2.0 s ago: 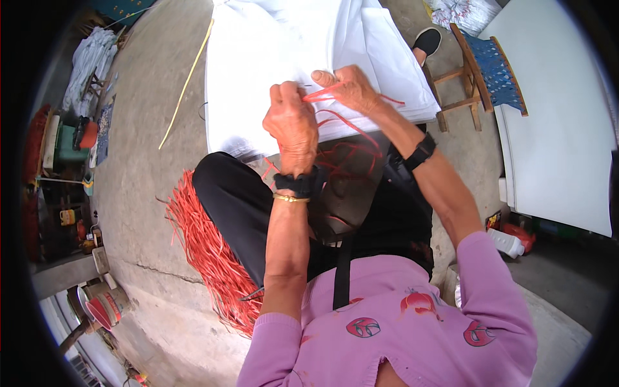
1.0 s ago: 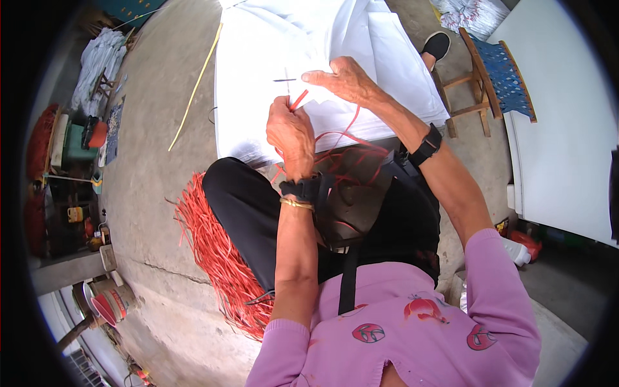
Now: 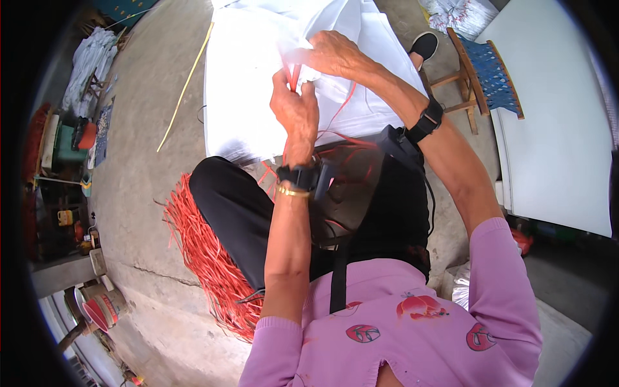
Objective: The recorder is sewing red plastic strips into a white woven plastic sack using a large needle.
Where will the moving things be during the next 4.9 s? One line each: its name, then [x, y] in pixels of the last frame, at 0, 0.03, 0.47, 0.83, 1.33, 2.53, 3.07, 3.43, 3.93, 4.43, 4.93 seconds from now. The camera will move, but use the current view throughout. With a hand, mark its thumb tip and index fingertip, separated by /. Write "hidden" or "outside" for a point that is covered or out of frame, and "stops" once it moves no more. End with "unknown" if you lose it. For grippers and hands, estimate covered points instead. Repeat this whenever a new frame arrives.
large metal needle: hidden hidden hidden [303, 45] [302, 45] [311, 78] hidden hidden hidden [305, 77] [323, 90]
white woven plastic sack: [280, 46] [279, 46] [282, 40] [278, 36] [280, 40] [280, 52] [280, 44] [281, 37] [279, 40] [284, 20] outside
bunch of red plastic strips: [293, 81] [292, 79] [278, 103] [293, 83] [310, 66] [279, 86] [277, 95] [300, 88] [300, 70] [279, 61] [281, 68]
red plastic strip: [343, 104] [342, 104] [347, 96] [351, 95] [357, 94] [376, 112] [370, 108] [379, 99] [379, 108] [347, 51] [331, 39]
left hand: [310, 82]/[297, 71] [309, 79]/[299, 71] [297, 92]/[286, 90] [312, 74]/[311, 77] [317, 69]/[310, 66] [298, 81]/[296, 81] [302, 81]/[289, 79] [319, 83]/[315, 82] [308, 76]/[303, 68] [303, 64]/[306, 58] [286, 38]/[294, 52]
right hand: [296, 57]/[324, 62] [295, 56]/[325, 60] [305, 42]/[339, 53] [314, 44]/[343, 52] [317, 38]/[338, 45] [320, 69]/[343, 63] [308, 55]/[338, 59] [326, 48]/[353, 49] [326, 70]/[345, 64] [321, 88]/[328, 86] [336, 103]/[341, 109]

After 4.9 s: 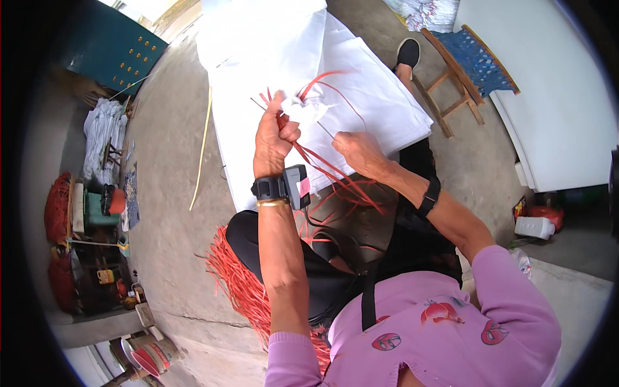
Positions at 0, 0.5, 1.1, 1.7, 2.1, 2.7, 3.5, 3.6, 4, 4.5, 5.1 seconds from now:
large metal needle: [326, 131] hidden hidden hidden [453, 152] [341, 189] [384, 195] [387, 206] [372, 170] [369, 170] [362, 183]
white woven plastic sack: [271, 46] [271, 47] [275, 65] outside [292, 2] stops
bunch of red plastic strips: [282, 121] [274, 124] [273, 138] [209, 46] [273, 114] [313, 181] [329, 171] [324, 171] [337, 183] [338, 185] [330, 185]
red plastic strip: [319, 81] [310, 129] [351, 180] [268, 49] outside hidden hidden hidden hidden hidden hidden
red plastic strip: hidden hidden hidden hidden hidden hidden hidden hidden [363, 167] [364, 171] [356, 181]
left hand: [278, 93]/[289, 104] [263, 103]/[272, 100] [266, 121]/[266, 119] [179, 35]/[193, 31] [250, 65]/[265, 64] [285, 139]/[302, 137] [336, 156]/[346, 154] [328, 155]/[337, 153] [364, 174]/[370, 175] [366, 180]/[373, 181] [355, 176]/[368, 177]
right hand: [340, 139]/[347, 143] [339, 167]/[338, 171] [427, 218]/[433, 226] [489, 236]/[486, 241] [450, 163]/[450, 171] [344, 194]/[350, 193] [388, 205]/[390, 217] [393, 209]/[393, 220] [387, 169]/[384, 166] [384, 174]/[382, 170] [376, 185]/[384, 185]

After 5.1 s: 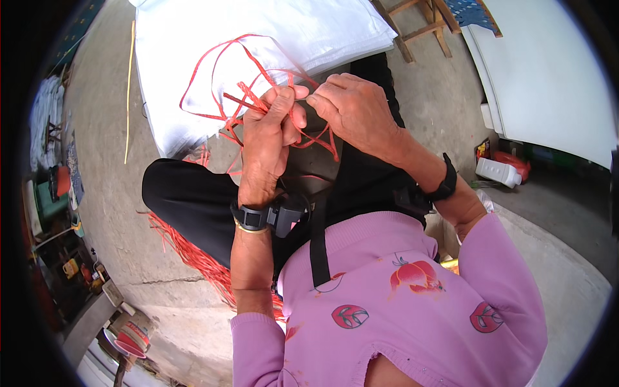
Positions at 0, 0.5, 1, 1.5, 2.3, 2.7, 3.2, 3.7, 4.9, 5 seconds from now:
large metal needle: [301, 100] [302, 88] [375, 41] [392, 48] [338, 37] [369, 7] outside [251, 0] [283, 21] [284, 26]
white woven plastic sack: [253, 41] [253, 41] [253, 41] [253, 41] [252, 21] outside outside outside outside [237, 3]
bunch of red plastic strips: [257, 104] [248, 108] [280, 116] [247, 97] [314, 42] [313, 34] [326, 28] [226, 25] [246, 64] [246, 63]
red plastic strip: [292, 97] [289, 122] [347, 109] [364, 122] [386, 116] [388, 114] [340, 124] [368, 38] hidden hidden
left hand: [291, 90]/[308, 92] [284, 88]/[295, 87] [316, 104]/[326, 104] [274, 74]/[271, 77] [320, 46]/[314, 43] [314, 36]/[314, 34] [315, 23]/[315, 15] [241, 8]/[256, 19] [242, 60]/[241, 46] [242, 58]/[241, 44]
right hand: [318, 102]/[330, 102] [325, 100]/[334, 96] [384, 60]/[373, 73] [416, 61]/[414, 82] [356, 35]/[372, 39] [360, 16]/[374, 12] [364, 8]/[366, 3] [287, 16]/[287, 6] [313, 11]/[333, 22] [310, 16]/[333, 23]

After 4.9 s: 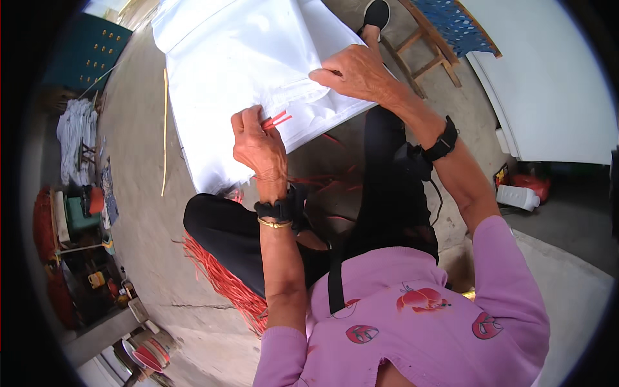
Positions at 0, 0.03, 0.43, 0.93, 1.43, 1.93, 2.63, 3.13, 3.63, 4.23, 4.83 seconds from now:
large metal needle: [298, 83] [299, 87] [259, 88] [253, 105] [257, 113] [251, 118] [240, 114] [232, 112] [252, 106] hidden hidden
white woven plastic sack: [253, 73] [254, 75] [240, 76] [226, 83] [221, 89] [221, 95] [224, 92] [219, 93] [222, 86] [218, 88] [228, 76]
bunch of red plastic strips: [271, 123] [271, 122] [282, 124] [293, 114] [265, 126] [230, 151] [228, 141] [247, 137] [247, 127] [248, 123] [268, 114]
red plastic strip: hidden hidden [376, 97] [361, 103] [324, 80] [331, 118] [332, 121] [330, 128] [333, 122] [330, 120] [338, 109]
left hand: [267, 119]/[265, 107] [267, 118]/[265, 106] [273, 111]/[265, 101] [280, 108]/[279, 103] [252, 125]/[249, 121] [231, 152]/[226, 147] [235, 142]/[231, 135] [259, 113]/[242, 106] [259, 125]/[255, 117] [255, 103]/[248, 97] [277, 105]/[280, 107]
right hand: [321, 72]/[341, 79] [320, 77]/[341, 80] [283, 78]/[308, 93] [272, 91]/[292, 105] [266, 105]/[301, 102] [261, 110]/[294, 96] [253, 102]/[285, 94] [249, 109]/[281, 98] [265, 91]/[290, 82] [247, 96]/[278, 87] [269, 73]/[290, 62]

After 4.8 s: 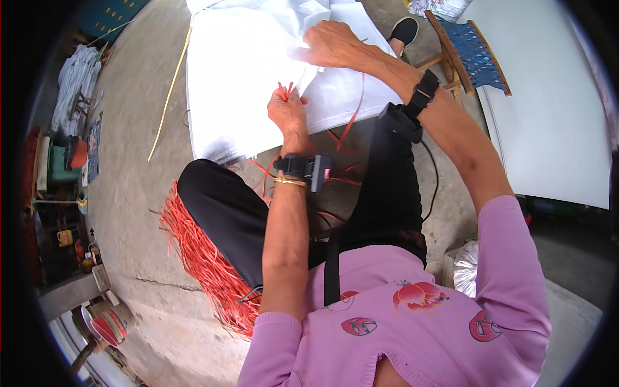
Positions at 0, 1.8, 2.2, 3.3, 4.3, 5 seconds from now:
large metal needle: hidden hidden hidden hidden [304, 134] [356, 117]
white woven plastic sack: [266, 44] outside [267, 7] outside hidden hidden
bunch of red plastic strips: [285, 94] [262, 66] [262, 93] [168, 3] [237, 157] [202, 186]
red plastic strip: [359, 104] [327, 75] [299, 74] outside hidden hidden
left hand: [297, 88]/[299, 91] [280, 49]/[288, 48] [260, 67]/[268, 68] outside [214, 105]/[239, 97] [162, 153]/[175, 146]
right hand: [303, 53]/[325, 49] [300, 75]/[297, 83] [320, 90]/[320, 99] [426, 170]/[422, 178] [296, 139]/[295, 140] [347, 125]/[347, 132]

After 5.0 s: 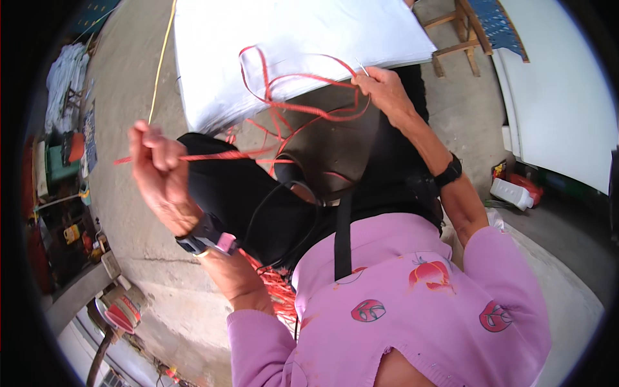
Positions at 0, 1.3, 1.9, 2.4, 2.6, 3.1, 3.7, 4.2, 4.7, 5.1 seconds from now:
large metal needle: [364, 71] [333, 92] [377, 63] [407, 46] [381, 49] [373, 38] [366, 26] outside [302, 11] [331, 18]
white woven plastic sack: [295, 41] [295, 41] [295, 41] [294, 27] [282, 28] [275, 28] [275, 20] [277, 11] [273, 14] [282, 11]
bunch of red plastic strips: [193, 158] [298, 115] [263, 118] [286, 99] [316, 59] [362, 51] [347, 41] [345, 11] [299, 41] [291, 42]
red plastic strip: [309, 92] [331, 105] [340, 94] [398, 112] [403, 97] [386, 87] [397, 83] [372, 86] [389, 55] [405, 68]
left hand: [146, 128]/[159, 119] [338, 102]/[343, 103] [289, 89]/[298, 92] [321, 79]/[319, 71] [341, 64]/[335, 56] [372, 59]/[366, 50] [359, 42]/[352, 42] [346, 12]/[349, 12] [319, 22]/[324, 28] [307, 29]/[303, 33]
right hand: [353, 79]/[354, 86] [355, 94]/[355, 91] [354, 114]/[355, 108] [422, 55]/[418, 67] [400, 47]/[413, 51] [396, 39]/[403, 44] [389, 37]/[399, 36] [396, 13]/[399, 5] [331, 32]/[335, 24] [359, 18]/[377, 27]

